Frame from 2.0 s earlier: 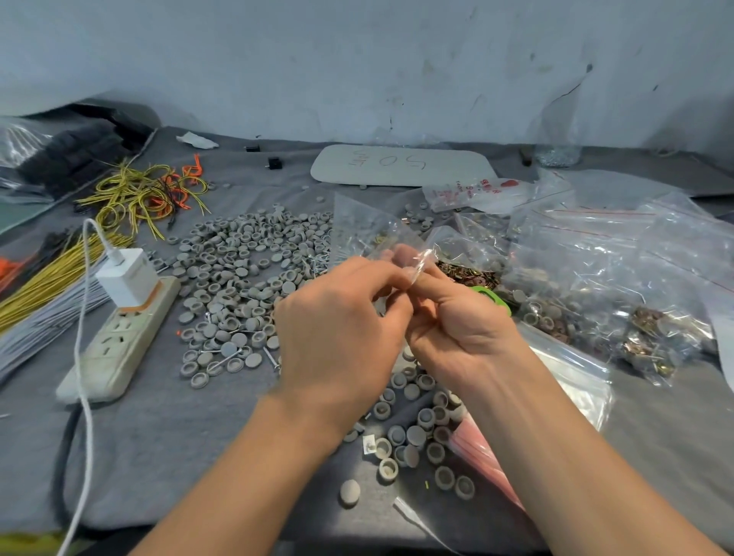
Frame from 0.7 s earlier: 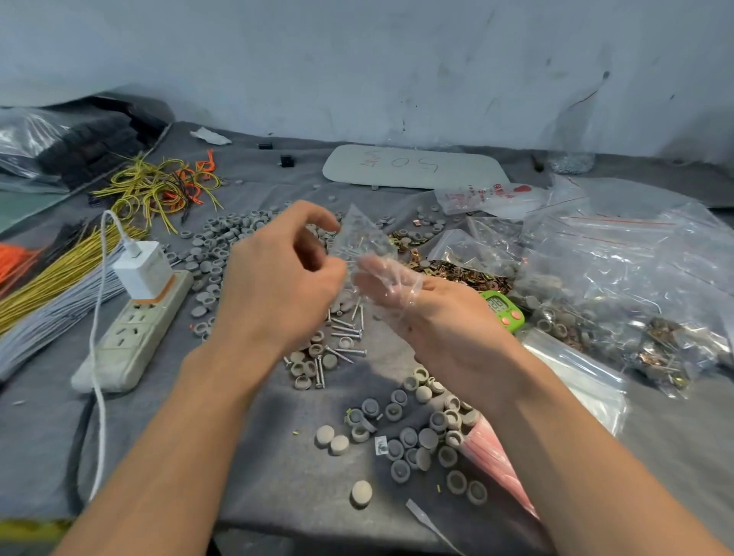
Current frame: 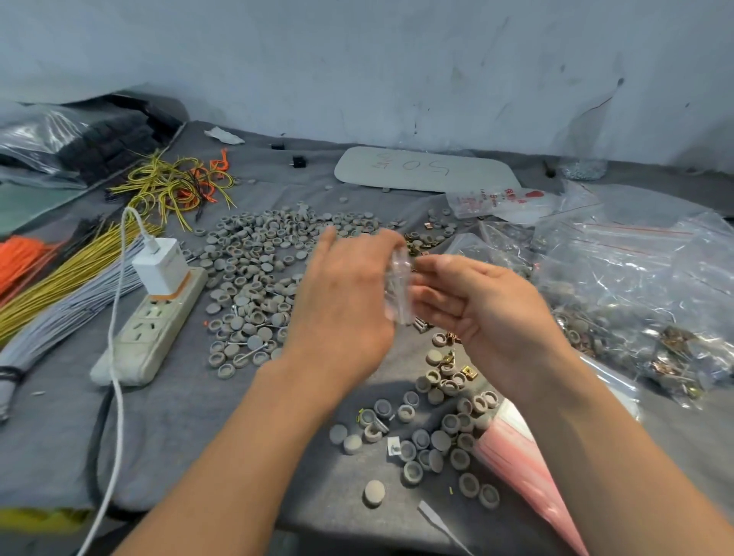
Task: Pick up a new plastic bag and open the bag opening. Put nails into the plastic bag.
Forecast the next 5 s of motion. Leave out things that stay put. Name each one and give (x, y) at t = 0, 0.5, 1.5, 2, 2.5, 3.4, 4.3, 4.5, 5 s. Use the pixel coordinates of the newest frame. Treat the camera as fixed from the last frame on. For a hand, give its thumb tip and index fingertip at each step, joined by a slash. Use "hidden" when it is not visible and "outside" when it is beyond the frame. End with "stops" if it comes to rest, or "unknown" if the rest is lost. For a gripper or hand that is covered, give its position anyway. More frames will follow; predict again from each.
small clear zip bag: (398, 287) (351, 281) (361, 295) (364, 298) (374, 303) (389, 299) (382, 285) (381, 288) (387, 292)
left hand: (392, 305)/(402, 245) (337, 302)/(347, 241) (361, 312)/(362, 254) (359, 315)/(364, 257) (375, 319)/(376, 265) (414, 321)/(427, 303) (405, 300)/(401, 303) (396, 303)/(393, 302) (402, 310)/(401, 269)
right hand: (430, 263)/(412, 268) (447, 321)/(438, 325) (460, 306)/(442, 297) (473, 305)/(438, 281) (447, 307)/(422, 282) (412, 316)/(410, 287) (438, 288)/(446, 276) (429, 323)/(417, 322) (435, 281)/(428, 289)

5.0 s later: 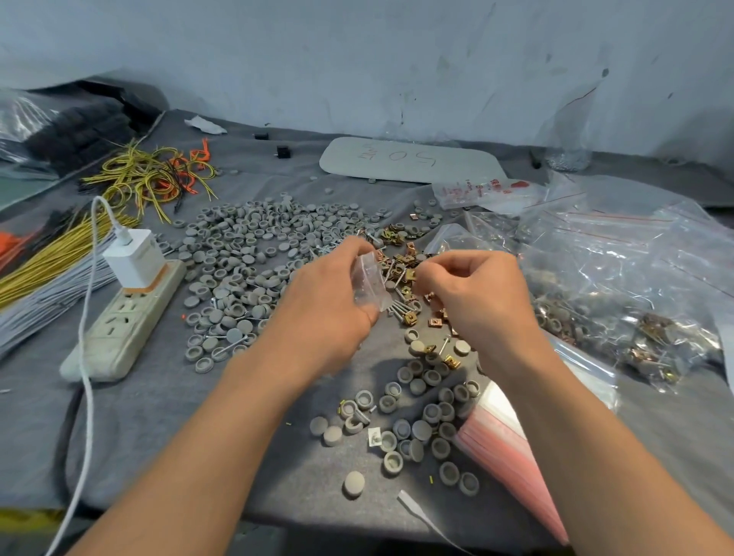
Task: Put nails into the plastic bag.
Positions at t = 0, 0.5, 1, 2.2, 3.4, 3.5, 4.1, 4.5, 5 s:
small clear zip bag: (368, 282) (377, 282) (361, 279) (339, 247) (390, 293) (395, 303) (362, 267) (346, 257) (334, 278)
left hand: (383, 300)/(382, 259) (392, 320)/(392, 255) (366, 303)/(372, 249) (364, 282)/(357, 222) (392, 315)/(406, 264) (395, 324)/(412, 269) (383, 292)/(378, 240) (366, 283)/(361, 229) (353, 268)/(348, 221)
right hand: (417, 271)/(410, 279) (417, 259)/(410, 263) (425, 336)/(433, 338) (455, 356)/(454, 355) (429, 302)/(430, 298) (417, 306)/(417, 297) (480, 289)/(475, 287) (490, 348)/(482, 331) (478, 338)/(489, 330)

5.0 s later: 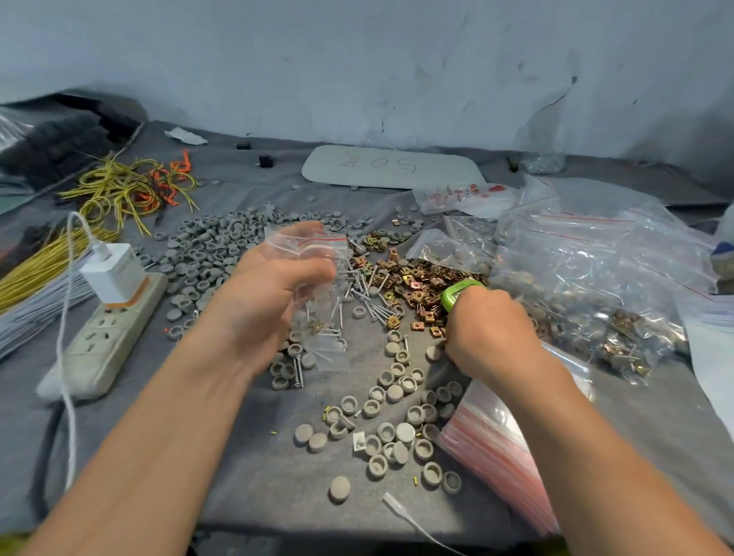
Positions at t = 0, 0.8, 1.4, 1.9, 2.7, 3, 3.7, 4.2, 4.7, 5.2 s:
small clear zip bag: (315, 287) (368, 297) (366, 302) (363, 295) (321, 265) (319, 261) (338, 266) (371, 297) (302, 250) (349, 302)
copper-colored metal fitting: hidden hidden hidden hidden hidden hidden (414, 279) (395, 269) hidden hidden
left hand: (333, 276)/(327, 230) (368, 306)/(383, 261) (376, 321)/(394, 277) (383, 317)/(396, 270) (347, 283)/(340, 228) (342, 281)/(333, 225) (359, 287)/(353, 238) (379, 310)/(388, 268) (328, 273)/(310, 216) (344, 315)/(360, 265)
right hand: (459, 339)/(468, 331) (401, 300)/(389, 293) (388, 300)/(386, 304) (383, 298)/(378, 291) (464, 298)/(444, 297) (436, 339)/(433, 325) (416, 281)/(407, 278) (398, 280)/(400, 273) (419, 334)/(399, 333) (408, 346)/(388, 348)

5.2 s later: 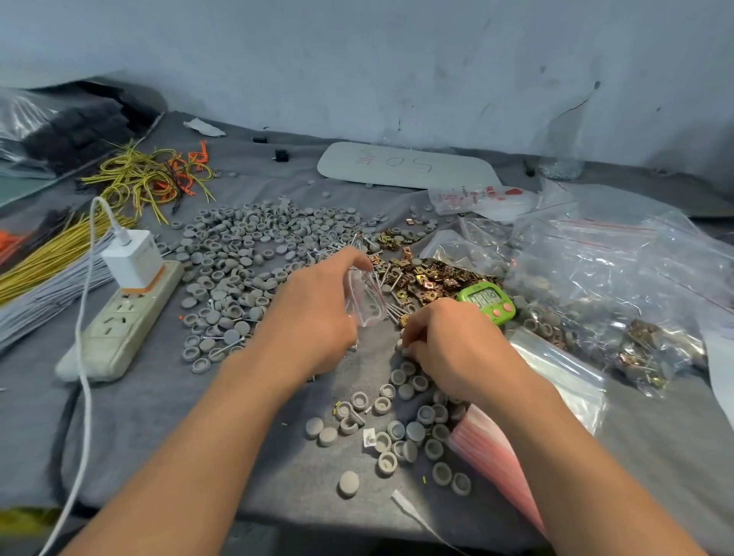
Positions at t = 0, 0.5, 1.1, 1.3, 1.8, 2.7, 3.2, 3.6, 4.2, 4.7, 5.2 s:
left hand: (357, 311)/(376, 262) (371, 337)/(394, 279) (377, 325)/(385, 278) (374, 329)/(388, 287) (373, 323)/(379, 274) (370, 328)/(385, 283) (374, 324)/(381, 278) (381, 324)/(384, 280) (376, 325)/(380, 276) (382, 325)/(383, 278) (371, 326)/(382, 278)
right hand: (420, 346)/(400, 346) (396, 302)/(368, 292) (410, 322)/(408, 320) (384, 304)/(379, 298) (407, 334)/(404, 339) (384, 297)/(369, 292) (403, 370)/(393, 368) (403, 300)/(407, 303) (417, 368)/(415, 362) (411, 305)/(408, 299) (434, 315)/(414, 317)

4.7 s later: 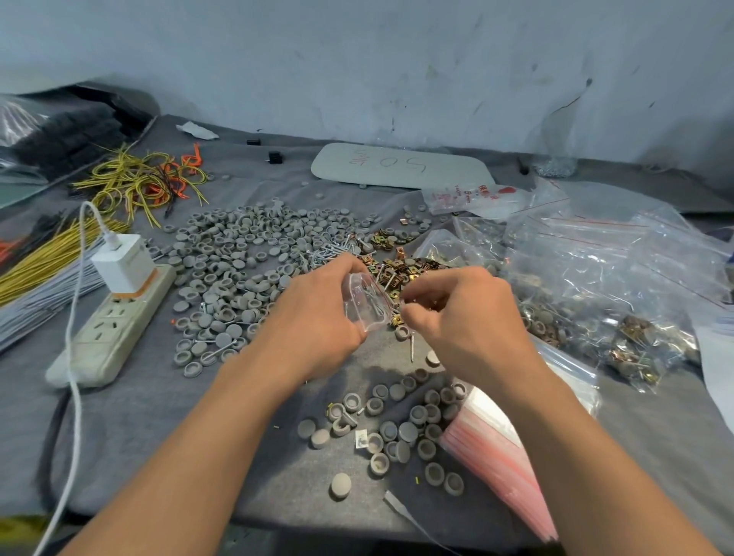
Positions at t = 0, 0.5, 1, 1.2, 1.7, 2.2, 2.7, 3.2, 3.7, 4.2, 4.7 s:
small clear zip bag: (366, 302) (365, 301) (365, 302) (366, 302) (362, 296) (365, 300) (359, 294) (323, 269) (348, 284) stops
left hand: (374, 326)/(374, 279) (363, 327)/(373, 279) (363, 329)/(374, 277) (364, 327)/(376, 278) (365, 324)/(370, 282) (371, 330)/(372, 280) (363, 321)/(365, 274) (337, 298)/(328, 259) (353, 304)/(347, 269) (347, 315)/(348, 272) (350, 311)/(348, 268)
right hand: (402, 305)/(399, 299) (425, 315)/(406, 317) (426, 362)/(421, 356) (421, 351)/(420, 354) (414, 304)/(413, 313) (400, 319)/(420, 330) (394, 268)/(387, 272) (401, 324)/(399, 318) (395, 261)/(384, 256) (399, 283)/(386, 280) (395, 316)/(384, 316)

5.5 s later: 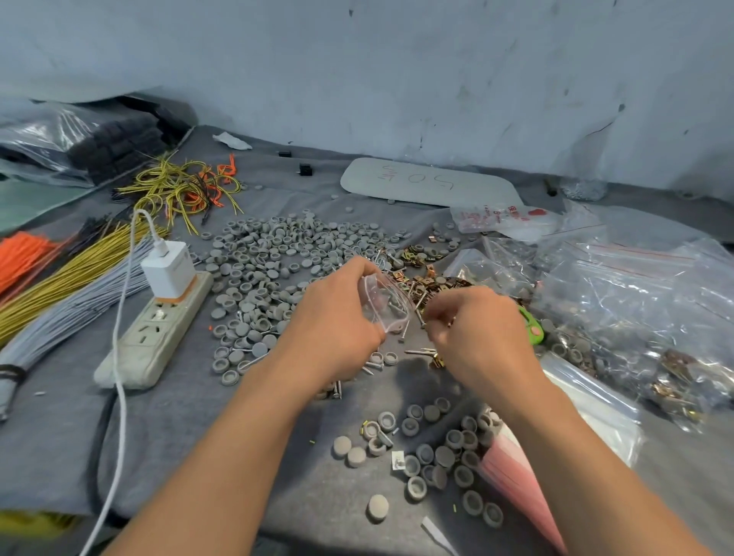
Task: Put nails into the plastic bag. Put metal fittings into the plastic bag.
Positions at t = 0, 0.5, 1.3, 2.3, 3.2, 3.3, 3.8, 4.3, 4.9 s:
small clear zip bag: (384, 304) (383, 302) (379, 293) (384, 303) (332, 289) (331, 279) (332, 281) (385, 293) (390, 352)
left hand: (390, 326)/(387, 286) (388, 325)/(384, 284) (390, 318)/(386, 276) (389, 332)/(387, 289) (354, 262)/(357, 249) (348, 252)/(346, 245) (343, 242)/(347, 237) (401, 322)/(404, 275) (392, 315)/(394, 247)
right hand: (433, 319)/(417, 319) (425, 341)/(417, 346) (442, 314)/(433, 314) (427, 305)/(416, 304) (424, 342)/(409, 334) (424, 340)/(412, 336) (444, 306)/(428, 298) (422, 278)/(408, 275) (414, 306)/(415, 282)

